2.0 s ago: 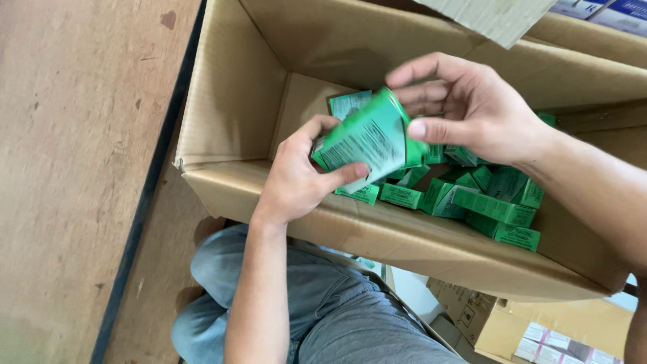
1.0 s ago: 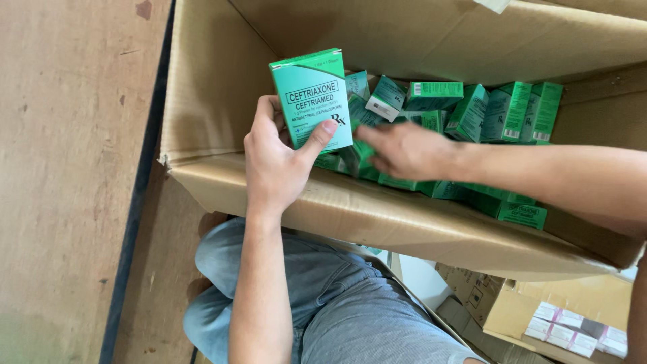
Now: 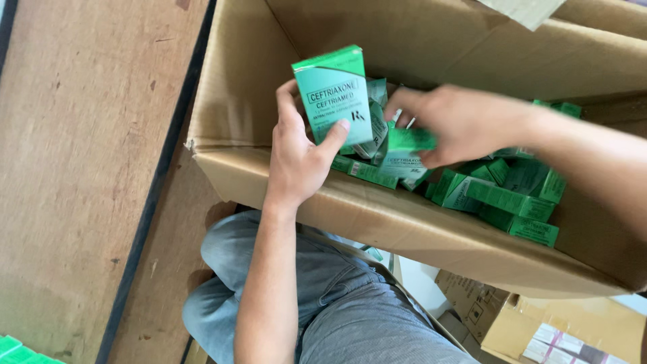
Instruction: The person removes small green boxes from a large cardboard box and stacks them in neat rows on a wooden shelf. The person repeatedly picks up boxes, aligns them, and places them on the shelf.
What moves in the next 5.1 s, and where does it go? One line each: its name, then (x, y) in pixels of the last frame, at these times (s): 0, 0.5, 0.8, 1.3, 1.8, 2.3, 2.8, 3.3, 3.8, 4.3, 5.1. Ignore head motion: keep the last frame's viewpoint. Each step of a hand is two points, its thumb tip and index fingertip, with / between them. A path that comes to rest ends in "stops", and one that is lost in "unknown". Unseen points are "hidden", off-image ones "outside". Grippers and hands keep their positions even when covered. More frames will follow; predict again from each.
green Ceftriaxone box: (334, 98) (341, 112) (330, 113) (321, 109) (319, 104) (312, 90) (313, 91) (319, 88) (323, 89) (325, 89) (346, 85)
green Ceftriaxone box: (408, 154) (401, 134) (388, 134) (383, 122) (390, 112) (385, 118) (386, 117) (413, 58) (404, 79) (402, 71) (382, 111)
left hand: (345, 121)/(311, 79) (364, 158)/(319, 67) (373, 169)/(313, 73) (369, 162)/(310, 77) (377, 149)/(311, 81) (363, 130)/(299, 100) (366, 133)/(302, 101) (338, 111)/(293, 106) (340, 110)/(294, 105) (339, 108)/(295, 103) (342, 123)/(321, 91)
right hand: (425, 164)/(390, 116) (414, 102)/(413, 76) (412, 141)/(415, 73) (404, 142)/(418, 39) (404, 140)/(406, 61) (399, 135)/(431, 56) (403, 133)/(433, 61) (428, 63)/(416, 60) (416, 74)/(408, 83) (420, 64)/(409, 75) (398, 117)/(388, 76)

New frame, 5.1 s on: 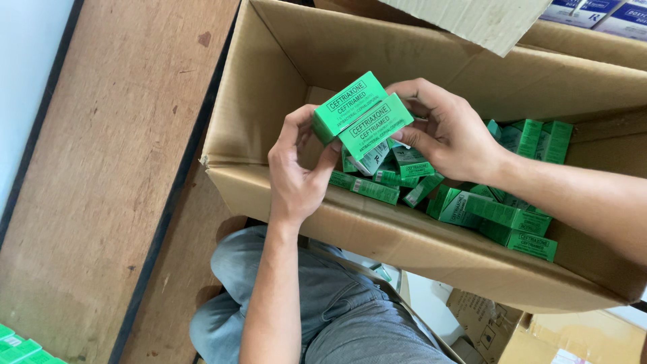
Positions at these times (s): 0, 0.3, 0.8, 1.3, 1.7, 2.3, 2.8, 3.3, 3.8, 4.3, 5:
green Ceftriaxone box: (347, 106) (339, 104) (258, 86) (264, 97) (266, 100) (308, 105) (328, 111) (335, 122) (330, 131) (324, 120) (330, 118)
green Ceftriaxone box: (375, 128) (369, 126) (289, 106) (302, 105) (303, 108) (341, 120) (358, 131) (363, 137) (348, 136) (344, 127) (357, 128)
green Ceftriaxone box: (370, 160) (370, 160) (370, 160) (350, 156) (346, 157) (435, 189) (436, 151) (440, 158) (412, 156) (412, 140) (423, 159)
left hand: (343, 140)/(325, 111) (375, 168)/(326, 107) (303, 126)/(262, 109) (320, 128)/(271, 104) (320, 128)/(272, 108) (350, 148)/(297, 110) (363, 160)/(313, 113) (380, 194)/(325, 120) (374, 183)/(331, 124) (371, 178)/(327, 117) (364, 164)/(319, 118)
right hand: (395, 134)/(385, 98) (390, 140)/(382, 104) (394, 102)/(387, 97) (371, 155)/(342, 142) (383, 161)/(347, 131) (431, 171)/(426, 108) (429, 158)/(421, 97) (410, 170)/(410, 108) (395, 160)/(397, 103) (401, 152)/(393, 91) (397, 162)/(377, 103)

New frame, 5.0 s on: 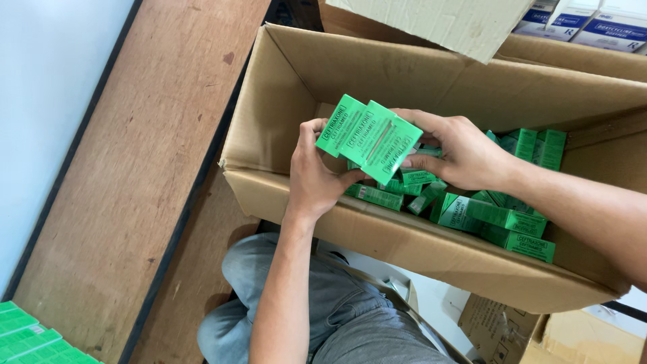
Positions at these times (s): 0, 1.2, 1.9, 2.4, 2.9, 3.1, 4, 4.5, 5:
green Ceftriaxone box: (341, 125) (315, 127) (320, 131) (330, 128) (338, 134) (341, 134) (352, 127) (348, 127) (346, 127)
green Ceftriaxone box: (366, 134) (346, 123) (350, 123) (356, 128) (365, 135) (368, 136) (382, 136) (375, 135) (372, 137)
green Ceftriaxone box: (391, 150) (401, 119) (398, 131) (399, 131) (401, 154) (405, 155) (411, 157) (409, 156) (405, 155)
left hand: (373, 169)/(330, 125) (343, 157)/(312, 115) (353, 162)/(324, 120) (363, 168)/(332, 120) (373, 184)/(347, 132) (373, 186)/(347, 132) (360, 169)/(343, 130) (360, 170)/(342, 129) (371, 184)/(343, 132)
right hand: (403, 166)/(385, 112) (413, 141)/(398, 123) (409, 153)/(395, 128) (409, 155)/(394, 129) (412, 177)/(391, 122) (414, 179)/(390, 120) (417, 179)/(390, 121) (417, 179)/(397, 147) (413, 178)/(397, 156)

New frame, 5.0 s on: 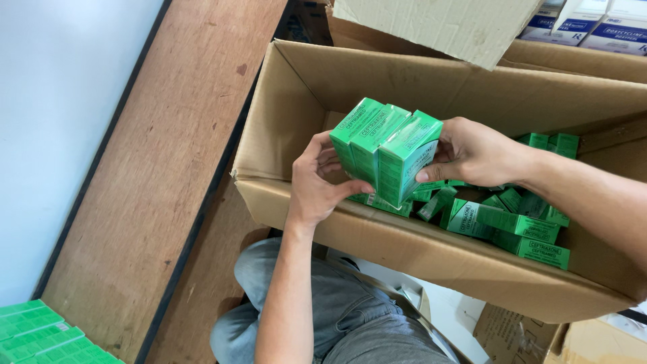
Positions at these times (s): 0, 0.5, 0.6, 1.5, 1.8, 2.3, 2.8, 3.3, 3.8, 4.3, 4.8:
green Ceftriaxone box: (350, 131) (355, 132) (355, 132) (340, 134) (333, 144) (148, 306) outside outside outside outside outside
green Ceftriaxone box: (376, 142) (381, 144) (382, 143) (358, 137) (353, 152) (164, 352) outside outside outside outside outside
green Ceftriaxone box: (408, 159) (409, 157) (410, 157) (397, 148) (391, 162) (216, 349) outside outside outside outside outside
left hand: (375, 187)/(347, 136) (379, 183)/(349, 134) (380, 181)/(350, 134) (380, 181)/(340, 123) (383, 199)/(336, 131) (263, 308)/(135, 279) outside outside outside outside outside
right hand: (417, 181)/(402, 160) (418, 177)/(404, 149) (417, 177)/(405, 149) (411, 165)/(402, 149) (405, 177)/(398, 155) (269, 308)/(221, 241) outside outside/(30, 363) outside/(54, 350) outside outside

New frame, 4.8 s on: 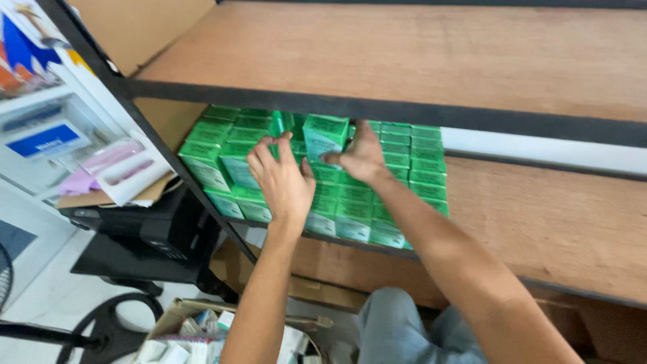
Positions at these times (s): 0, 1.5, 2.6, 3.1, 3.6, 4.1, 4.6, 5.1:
green Ceftriaxone box: (328, 120) (297, 117) hidden hidden hidden hidden hidden hidden
green Ceftriaxone box: (326, 127) (294, 122) hidden hidden hidden hidden hidden hidden
green Ceftriaxone box: (325, 141) (295, 136) hidden hidden hidden hidden hidden hidden
left hand: (304, 164)/(287, 134) (276, 172)/(260, 135) outside outside outside outside outside outside
right hand: (321, 160)/(348, 112) (318, 170)/(340, 111) outside outside outside outside outside outside

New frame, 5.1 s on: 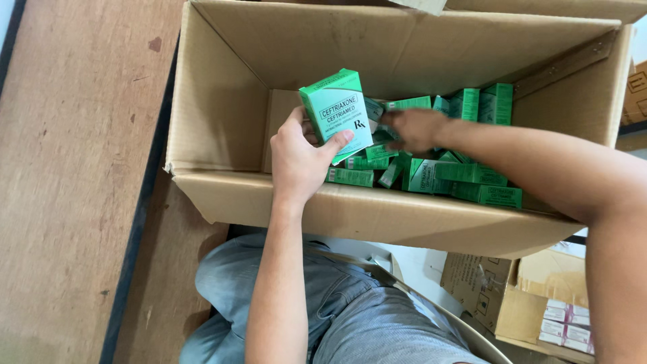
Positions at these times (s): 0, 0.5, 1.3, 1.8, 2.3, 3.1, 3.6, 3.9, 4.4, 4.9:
green Ceftriaxone box: (337, 114) (332, 110) (333, 112) (307, 106) (334, 118) (345, 123) (339, 119) (338, 118) (325, 122) (325, 125)
green Ceftriaxone box: (381, 149) (381, 149) (381, 146) (384, 121) (387, 105) (388, 118) (384, 112) (378, 113) (352, 105) (352, 108)
left hand: (349, 132)/(329, 116) (347, 126)/(323, 112) (348, 127)/(324, 113) (314, 112)/(289, 103) (345, 124)/(321, 99) (381, 158)/(342, 105) (377, 152)/(327, 91) (371, 139)/(321, 92) (332, 135)/(318, 93) (331, 125)/(326, 94)
right hand: (389, 150)/(380, 123) (404, 149)/(368, 134) (391, 157)/(361, 144) (400, 116)/(378, 94) (407, 81)/(379, 63) (402, 93)/(374, 77) (398, 84)/(378, 73) (389, 85)/(376, 80) (389, 100)/(362, 78) (376, 108)/(360, 84)

